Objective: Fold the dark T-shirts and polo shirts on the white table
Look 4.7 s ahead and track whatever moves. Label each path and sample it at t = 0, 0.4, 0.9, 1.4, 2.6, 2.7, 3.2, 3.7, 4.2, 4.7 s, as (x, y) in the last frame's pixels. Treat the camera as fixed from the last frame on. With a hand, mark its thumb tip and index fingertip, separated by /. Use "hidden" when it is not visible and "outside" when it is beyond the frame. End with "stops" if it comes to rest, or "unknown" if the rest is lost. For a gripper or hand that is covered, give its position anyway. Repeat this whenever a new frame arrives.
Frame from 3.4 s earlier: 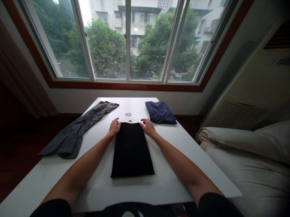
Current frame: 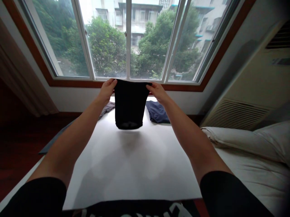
black T-shirt: (130, 104) (130, 115) (128, 125) (130, 131) (131, 137) (132, 139) (134, 144) (133, 143) (134, 139) (126, 132)
left hand: (118, 79)/(118, 84) (121, 122)/(121, 123) (127, 133)/(128, 132) (128, 146)/(129, 137) (128, 130)/(126, 124) (128, 131)/(126, 126) (126, 128)/(125, 122) (126, 128)/(127, 128) (137, 142)/(140, 136) (132, 136)/(131, 129)
right hand: (143, 84)/(143, 86) (144, 125)/(142, 125) (129, 136)/(129, 128) (131, 145)/(133, 135) (133, 125)/(134, 120) (133, 125)/(134, 120) (130, 127)/(130, 122) (136, 123)/(135, 121) (140, 121)/(137, 119) (135, 126)/(132, 124)

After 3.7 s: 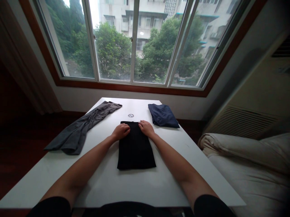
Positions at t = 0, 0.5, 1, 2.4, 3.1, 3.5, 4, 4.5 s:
black T-shirt: (135, 145) (137, 141) (129, 134) (126, 125) stops
left hand: (130, 129)/(130, 130) (139, 144)/(143, 139) (135, 138)/(134, 131) (126, 125)/(126, 125) stops
right hand: (139, 125)/(138, 123) (143, 124)/(140, 122) (137, 128)/(135, 126) (136, 125)/(135, 124) (135, 126)/(132, 126) (135, 127)/(134, 128) (135, 125)/(134, 124) (134, 126)/(133, 123)

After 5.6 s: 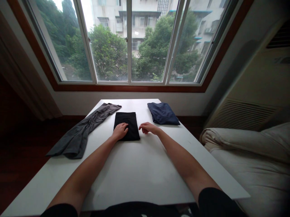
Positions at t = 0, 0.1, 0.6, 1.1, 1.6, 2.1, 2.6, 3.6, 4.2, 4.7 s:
black T-shirt: (126, 125) (127, 125) (126, 126) (128, 125) (128, 126) (128, 126) (128, 126) (129, 121) (147, 136) (165, 82)
left hand: (128, 128)/(129, 125) (126, 127)/(128, 124) (120, 125)/(122, 124) (119, 125)/(119, 124) (117, 131)/(119, 128) (120, 137)/(122, 135) (119, 140)/(118, 137) (119, 126)/(120, 125) (135, 89)/(133, 91) (161, 70)/(160, 74)
right hand: (139, 127)/(139, 130) (137, 125)/(136, 125) (125, 137)/(124, 129) (127, 136)/(125, 129) (127, 137)/(126, 130) (127, 137)/(125, 130) (127, 143)/(126, 137) (138, 128)/(135, 128) (162, 95)/(158, 95) (182, 73)/(180, 74)

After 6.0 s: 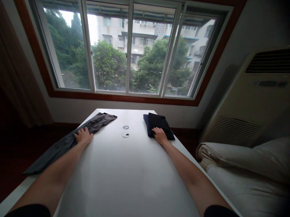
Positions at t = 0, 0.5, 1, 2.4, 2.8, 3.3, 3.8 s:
grey printed T-shirt: (77, 137) (77, 135) hidden (109, 145) (112, 143) (112, 140) (113, 146)
right hand: (154, 133)/(152, 128) (151, 134)/(151, 130) (151, 134)/(152, 130) (149, 136)/(148, 136) (134, 134)/(135, 129) (160, 125)/(158, 124) (170, 128)/(169, 128)

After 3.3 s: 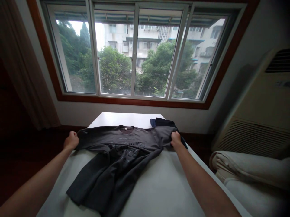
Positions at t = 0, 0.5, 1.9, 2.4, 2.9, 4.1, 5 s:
grey printed T-shirt: (122, 158) (123, 167) hidden hidden (120, 162) (121, 164) (121, 156)
right hand: (171, 133)/(169, 131) (183, 137)/(181, 137) unknown

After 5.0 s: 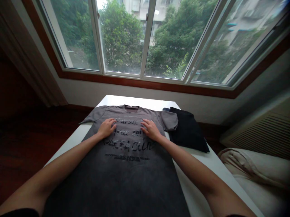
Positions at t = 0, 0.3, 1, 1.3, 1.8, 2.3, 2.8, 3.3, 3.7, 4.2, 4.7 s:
grey printed T-shirt: (127, 151) (128, 153) (127, 160) (127, 165) (126, 162) (126, 159) stops
left hand: (116, 125)/(117, 122) (119, 182)/(129, 162) unknown
right hand: (142, 128)/(141, 123) (148, 193)/(141, 169) outside/(144, 194) outside/(143, 210) (175, 124)/(177, 120) (171, 119)/(173, 119) (160, 116)/(162, 116) (154, 121)/(154, 117) unknown

